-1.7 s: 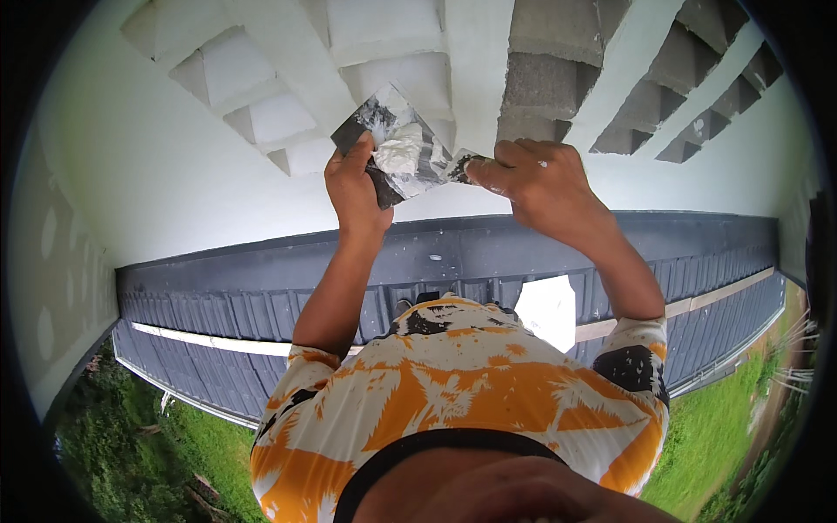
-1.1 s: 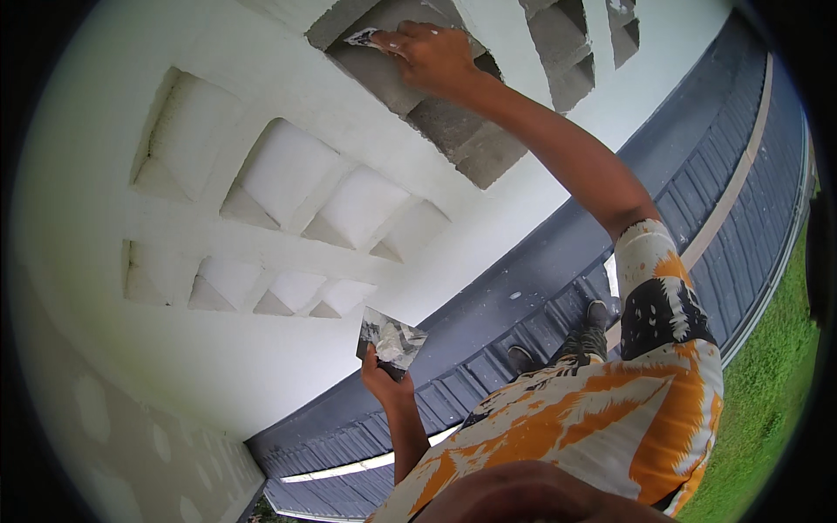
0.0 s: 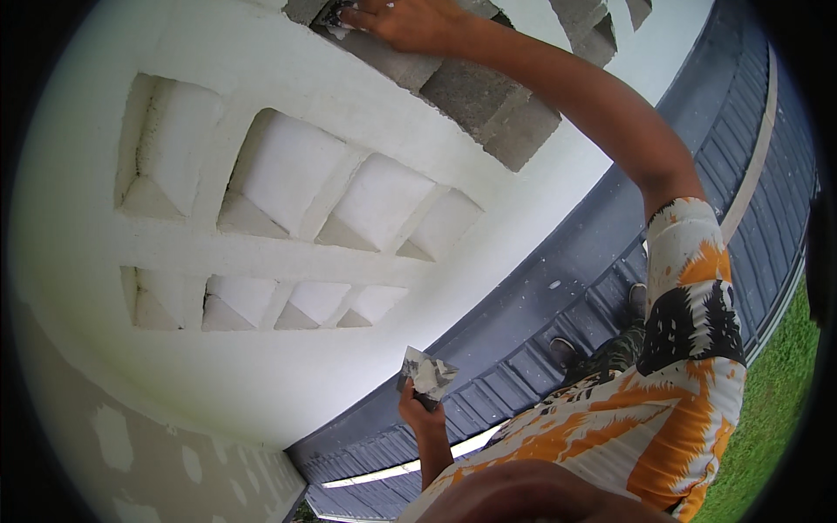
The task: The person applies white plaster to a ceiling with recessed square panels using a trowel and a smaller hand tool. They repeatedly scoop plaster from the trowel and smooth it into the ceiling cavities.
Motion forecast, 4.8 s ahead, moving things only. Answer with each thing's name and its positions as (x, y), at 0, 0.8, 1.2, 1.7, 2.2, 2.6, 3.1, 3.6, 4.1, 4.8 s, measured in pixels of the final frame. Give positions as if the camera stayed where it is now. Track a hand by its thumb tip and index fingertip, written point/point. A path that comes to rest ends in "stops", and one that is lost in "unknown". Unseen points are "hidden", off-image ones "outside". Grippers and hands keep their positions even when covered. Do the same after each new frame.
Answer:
wide metal plaster scraper: (426, 377) (428, 372) (433, 371) (433, 370) (434, 368) (434, 371) (440, 370) (448, 361) (444, 357) (462, 353)
small putty knife: (339, 20) (353, 0) (338, 22) (338, 22) (328, 17) (330, 18) (348, 33) outside outside (357, 23)
left hand: (408, 380)/(412, 369) (410, 376)/(416, 366) (415, 375)/(420, 365) (414, 374)/(419, 364) (414, 372)/(419, 363) (414, 374)/(420, 365) (421, 375)/(426, 365) (428, 367)/(434, 357) (426, 364)/(430, 350) (445, 362)/(448, 351)
right hand: (370, 22)/(358, 8) (383, 9)/outside (368, 29)/(370, 20) (375, 34)/(355, 26) (365, 29)/(345, 21) (368, 33)/(364, 25) (380, 38)/(372, 30) (395, 10)/(364, 1) outside (388, 31)/(361, 25)

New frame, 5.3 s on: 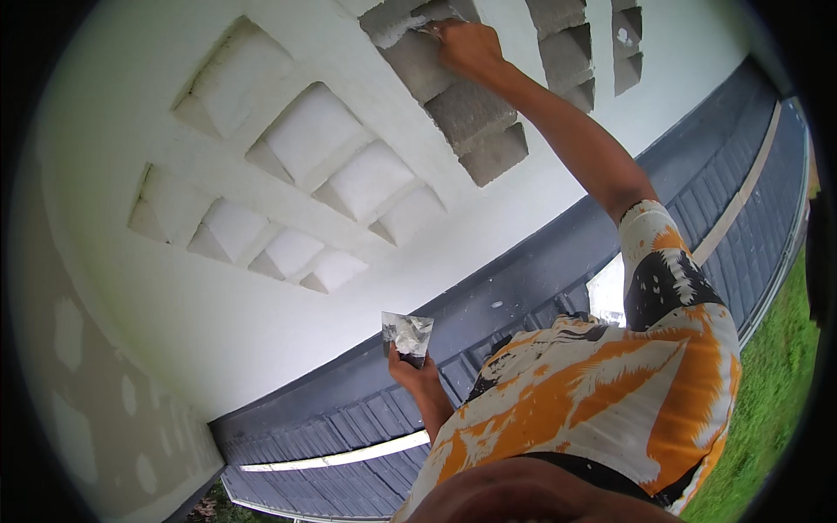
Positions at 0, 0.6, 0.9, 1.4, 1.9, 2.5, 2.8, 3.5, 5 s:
wide metal plaster scraper: (407, 337) (409, 328) (404, 313) (412, 307) (405, 303) (400, 259) (399, 260) (409, 312) (431, 327)
small putty knife: (425, 27) (433, 5) (420, 22) (393, 25) (439, 33) (461, 260) (448, 266) outside outside
left hand: (390, 343)/(394, 331) (391, 333)/(394, 320) (385, 319)/(389, 307) (389, 312)/(393, 298) (380, 310)/(384, 294) (369, 262)/(374, 252) (371, 260)/(376, 250) (385, 316)/(389, 304) (409, 334)/(416, 325)
right hand: (446, 38)/(427, 20) (447, 24)/(434, 4) (442, 35)/(418, 18) (419, 41)/(392, 32) (449, 40)/(448, 39) (488, 233)/(462, 249) (479, 245)/(456, 259) (459, 19)/(450, 3) (487, 10)/(489, 7)

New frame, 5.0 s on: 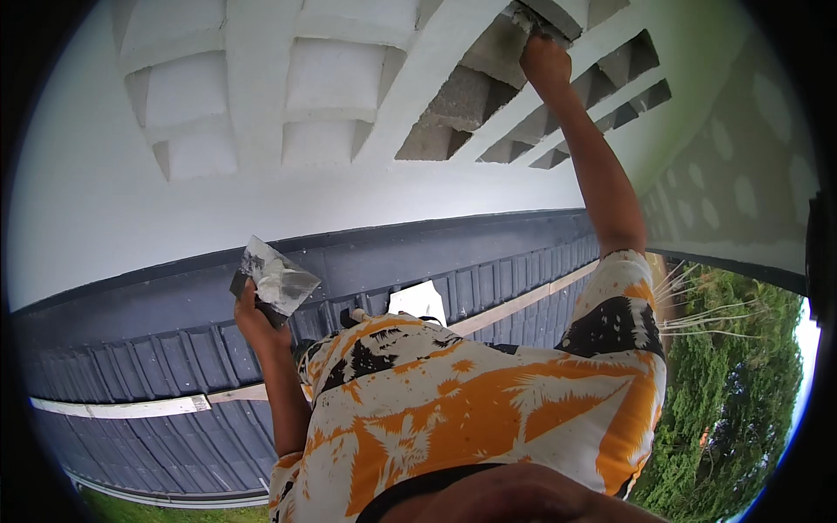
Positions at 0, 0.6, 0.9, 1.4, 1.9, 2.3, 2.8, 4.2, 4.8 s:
small putty knife: (526, 22) (537, 23) (532, 25) (530, 20) (535, 31) (540, 30) stops

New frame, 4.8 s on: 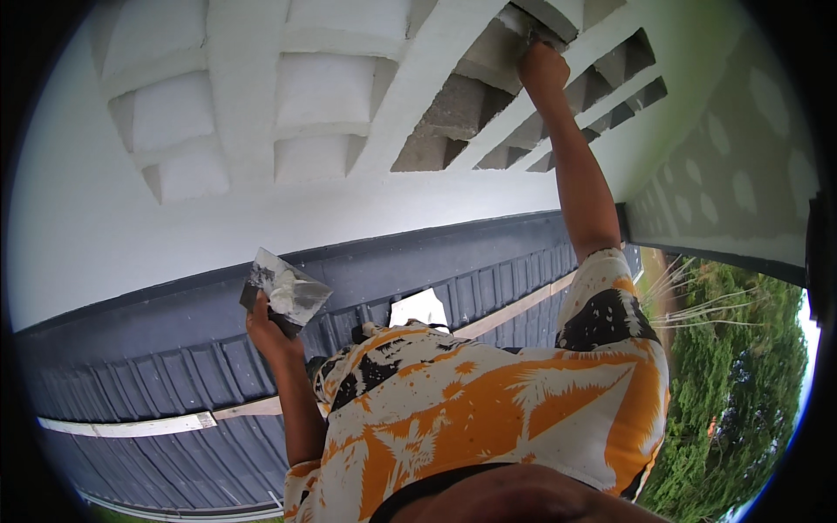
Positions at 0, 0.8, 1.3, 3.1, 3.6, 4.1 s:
wide metal plaster scraper: (285, 292) (283, 294) (288, 291) (323, 231) (356, 185) (377, 201)
small putty knife: (534, 35) (536, 43) (534, 32) (491, 111) (455, 174) (439, 199)
left hand: (260, 293)/(265, 283) (258, 295)/(262, 285) (266, 293)/(270, 283) (287, 226)/(302, 208) (323, 171)/(328, 158) (360, 172)/(364, 170)
right hand: (531, 55)/(536, 48) (535, 59)/(536, 57) (535, 53)/(533, 51) (498, 137)/(486, 139) (482, 206)/(471, 180) (477, 215)/(458, 207)

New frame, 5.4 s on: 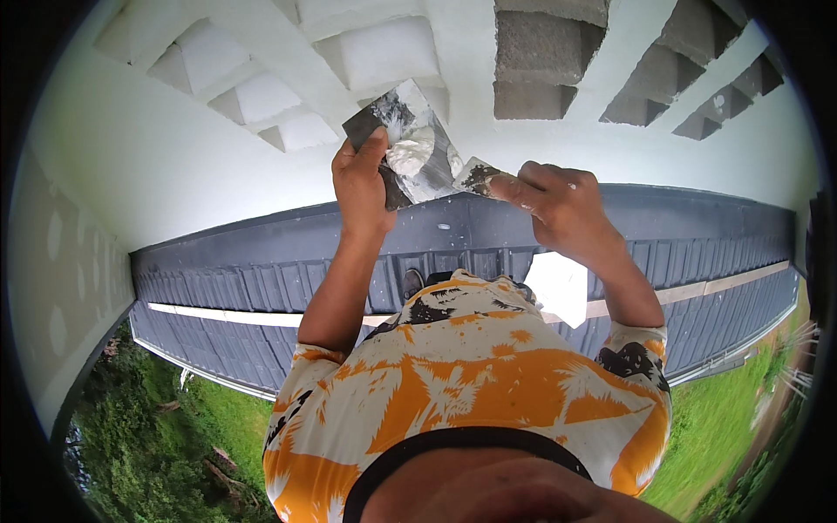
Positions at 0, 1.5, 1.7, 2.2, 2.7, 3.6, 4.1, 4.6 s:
wide metal plaster scraper: (403, 146) (370, 161) (367, 175) (332, 249) (338, 252) (338, 234) (347, 226) (347, 236)
small putty knife: (480, 178) (549, 8) outside (517, 1) outside outside outside outside
left hand: (377, 131)/(386, 125) (345, 149)/(354, 141) (344, 163)/(353, 156) (315, 248)/(321, 242) (322, 250)/(328, 246) (320, 232)/(326, 229) (327, 219)/(334, 216) (330, 234)/(336, 230)
right hand: (538, 200)/(500, 180) (574, 42)/(558, 16) outside (537, 29)/(526, 6) outside (551, 9)/outside outside (550, 9)/(562, 11)

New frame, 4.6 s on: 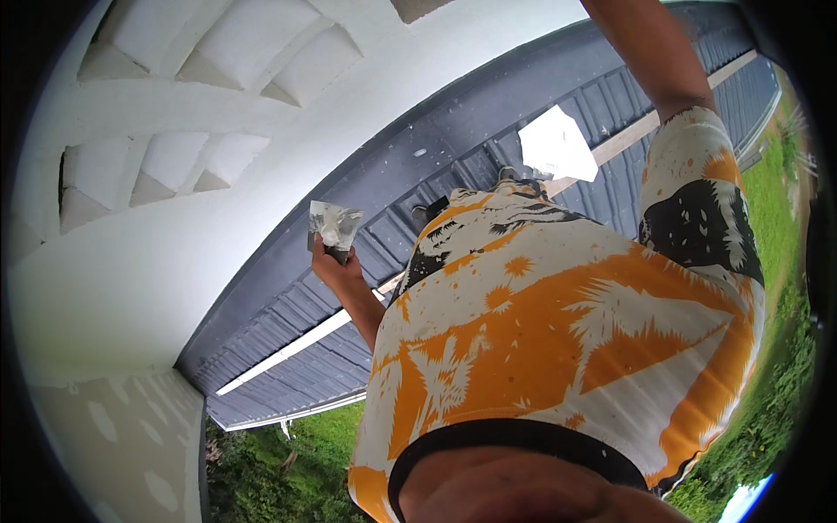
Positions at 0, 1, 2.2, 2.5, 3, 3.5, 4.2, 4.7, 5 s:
wide metal plaster scraper: (333, 229) (339, 234) (330, 230) (329, 233) (337, 224) (333, 210) (343, 215) (342, 224) (334, 219)
left hand: (317, 239)/(321, 230) (321, 243)/(325, 232) (312, 241)/(315, 231) (311, 241)/(314, 230) (319, 235)/(322, 224) (313, 223)/(317, 211) (323, 226)/(328, 212) (323, 233)/(327, 220) (314, 230)/(319, 216)

